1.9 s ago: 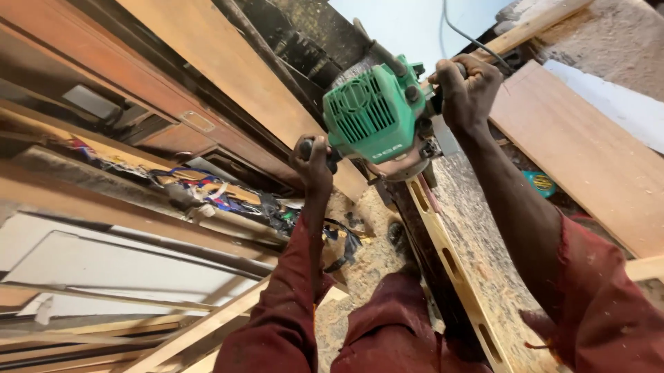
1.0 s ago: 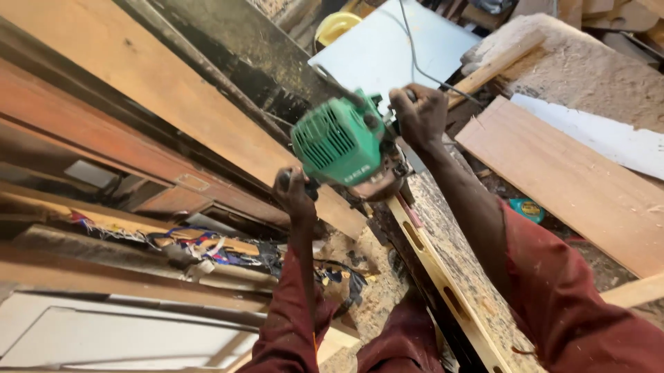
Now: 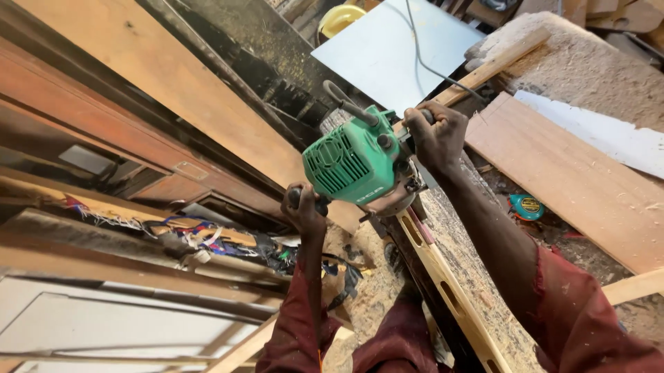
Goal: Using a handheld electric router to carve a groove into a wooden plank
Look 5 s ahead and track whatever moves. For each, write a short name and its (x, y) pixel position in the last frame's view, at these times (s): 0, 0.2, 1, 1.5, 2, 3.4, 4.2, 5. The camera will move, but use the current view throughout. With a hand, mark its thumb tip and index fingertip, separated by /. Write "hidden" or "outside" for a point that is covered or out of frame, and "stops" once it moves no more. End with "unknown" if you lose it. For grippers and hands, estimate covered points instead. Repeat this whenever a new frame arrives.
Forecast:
green electric plunge router: (357, 164) (356, 159) (348, 146) (357, 164) (350, 161) (356, 176) (385, 139) (360, 144)
left hand: (307, 184)/(311, 190) (306, 177)/(309, 183) (301, 166)/(305, 173) (306, 185)/(309, 190) (306, 187)/(307, 189) (308, 198)/(312, 204) (329, 163)/(329, 170) (308, 167)/(311, 172)
right hand: (407, 111)/(407, 120) (405, 103)/(404, 113) (397, 91)/(397, 103) (404, 114)/(405, 125) (402, 109)/(404, 119) (402, 123)/(403, 135) (430, 85)/(430, 100) (407, 85)/(408, 98)

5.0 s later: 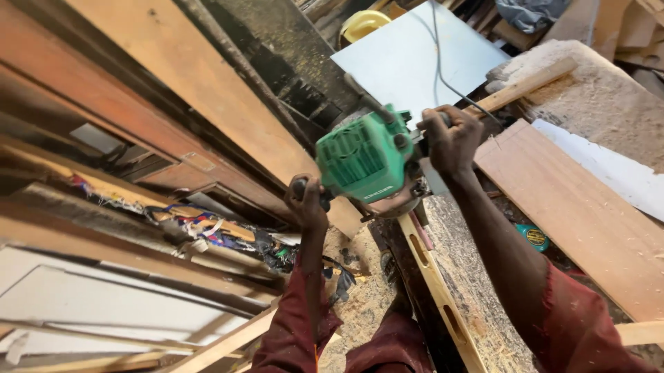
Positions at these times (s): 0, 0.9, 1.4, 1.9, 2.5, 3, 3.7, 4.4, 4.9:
green electric plunge router: (368, 163) (381, 175) (380, 171) (379, 166) (369, 155) (377, 164) (386, 171) (374, 160) (368, 162)
left hand: (313, 179)/(316, 185) (326, 188)/(326, 196) (324, 185)/(325, 193) (325, 181)/(325, 188) (318, 170)/(320, 180) (320, 177)/(323, 187) (327, 191)/(328, 200) (322, 174)/(323, 183) (315, 178)/(317, 185)
right hand: (423, 110)/(422, 123) (434, 124)/(435, 140) (433, 121)/(431, 135) (434, 117)/(430, 129) (426, 109)/(422, 121) (433, 113)/(427, 124) (432, 131)/(432, 142) (428, 111)/(425, 123) (425, 112)/(422, 121)

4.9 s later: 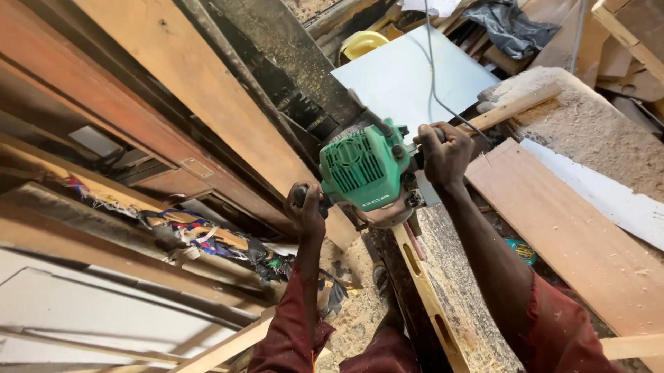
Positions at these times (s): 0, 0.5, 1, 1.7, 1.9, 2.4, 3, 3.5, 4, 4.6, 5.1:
green electric plunge router: (366, 171) (376, 185) (375, 187) (385, 186) (377, 193) (364, 183) (371, 164) (363, 168) (369, 165) (370, 165) (369, 155)
left hand: (314, 185)/(316, 192) (321, 198)/(322, 205) (323, 197)/(325, 209) (328, 195)/(329, 203) (327, 198)/(328, 208) (316, 198)/(318, 205) (318, 176)/(318, 184) (311, 179)/(313, 188) (317, 176)/(318, 184) (317, 174)/(318, 180) (315, 167)/(316, 176)
right hand: (422, 125)/(419, 133) (429, 138)/(426, 149) (431, 140)/(428, 151) (440, 145)/(439, 154) (433, 148)/(434, 159) (414, 142)/(415, 147) (421, 118)/(415, 130) (418, 122)/(412, 132) (421, 119)/(416, 129) (416, 117)/(413, 127) (419, 110)/(412, 121)

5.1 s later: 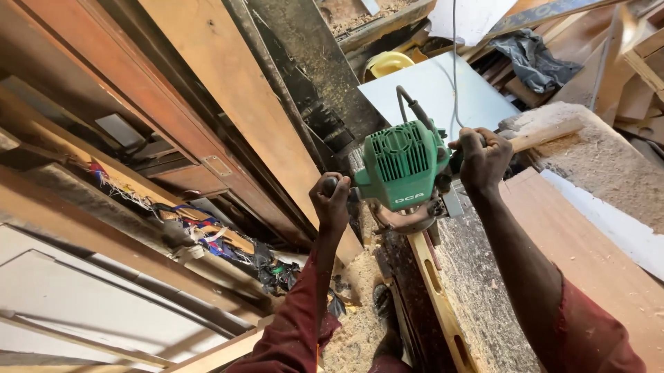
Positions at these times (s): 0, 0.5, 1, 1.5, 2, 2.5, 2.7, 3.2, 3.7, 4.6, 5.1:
green electric plunge router: (404, 170) (394, 172) (384, 176) (387, 173) (392, 174) (398, 171) (396, 172) (393, 173) (402, 169) (393, 174) (394, 178)
left hand: (347, 177)/(346, 185) (341, 181)/(340, 189) (333, 183)/(336, 193) (333, 178)/(336, 187) (338, 178)/(338, 187) (343, 178)/(342, 186) (345, 177)/(344, 186) (342, 178)/(342, 189) (345, 172)/(345, 181) (339, 180)/(340, 190) (340, 184)/(340, 192)
right hand: (459, 131)/(450, 141) (451, 132)/(446, 141) (443, 135)/(437, 145) (444, 129)/(438, 140) (448, 131)/(441, 140) (454, 130)/(449, 138) (455, 129)/(450, 139) (451, 130)/(444, 140) (461, 128)/(452, 137) (449, 133)/(444, 142) (450, 137)/(446, 143)

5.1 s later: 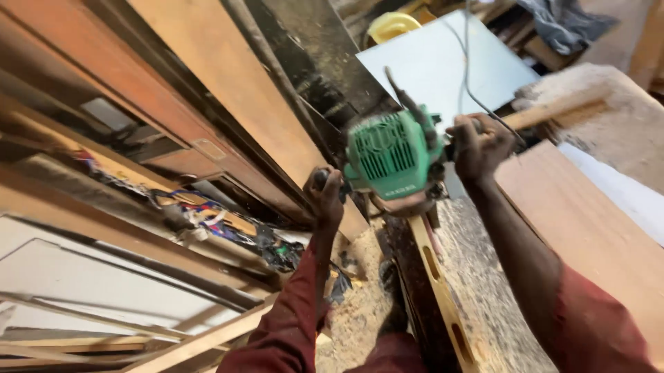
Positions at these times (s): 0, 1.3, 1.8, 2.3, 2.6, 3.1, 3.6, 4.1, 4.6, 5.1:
green electric plunge router: (393, 161) (398, 191) (395, 201) (399, 190) (400, 174) (389, 158) (393, 178) (387, 190) (389, 191) (394, 189)
left hand: (337, 167)/(338, 176) (339, 200)/(341, 210) (337, 212)/(339, 220) (338, 201)/(338, 208) (343, 183)/(344, 192) (333, 165)/(337, 176) (336, 186)/(337, 198) (330, 199)/(332, 209) (332, 199)/(335, 208) (339, 197)/(341, 205)
right hand: (455, 114)/(450, 121) (461, 148)/(458, 156) (462, 154)/(458, 165) (459, 147)/(456, 156) (464, 127)/(459, 140) (452, 110)/(446, 121) (460, 130)/(454, 142) (451, 143)/(446, 154) (456, 143)/(451, 155) (461, 143)/(457, 151)

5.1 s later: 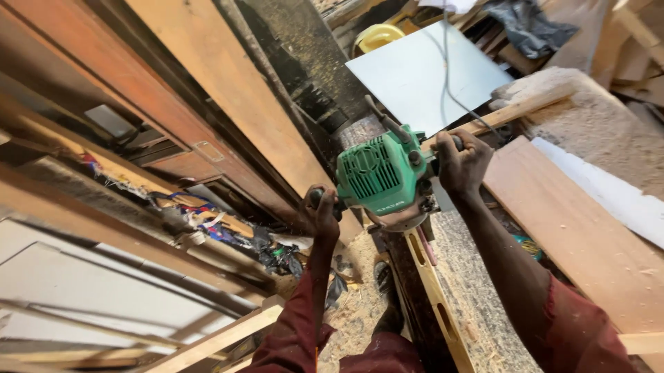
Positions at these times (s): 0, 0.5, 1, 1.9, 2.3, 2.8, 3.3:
green electric plunge router: (383, 178) (393, 172) (379, 149) (383, 141) (382, 151) (379, 170) (391, 173)
left hand: (333, 189)/(334, 197) (338, 184)/(339, 194) (328, 159)/(330, 171) (330, 153)/(331, 163) (333, 164)/(333, 172) (326, 182)/(327, 190) (336, 184)/(335, 191)
right hand: (442, 133)/(438, 141) (449, 127)/(445, 139) (433, 106)/(431, 117) (441, 99)/(436, 110) (435, 112)/(435, 119) (435, 126)/(434, 135) (452, 130)/(446, 146)

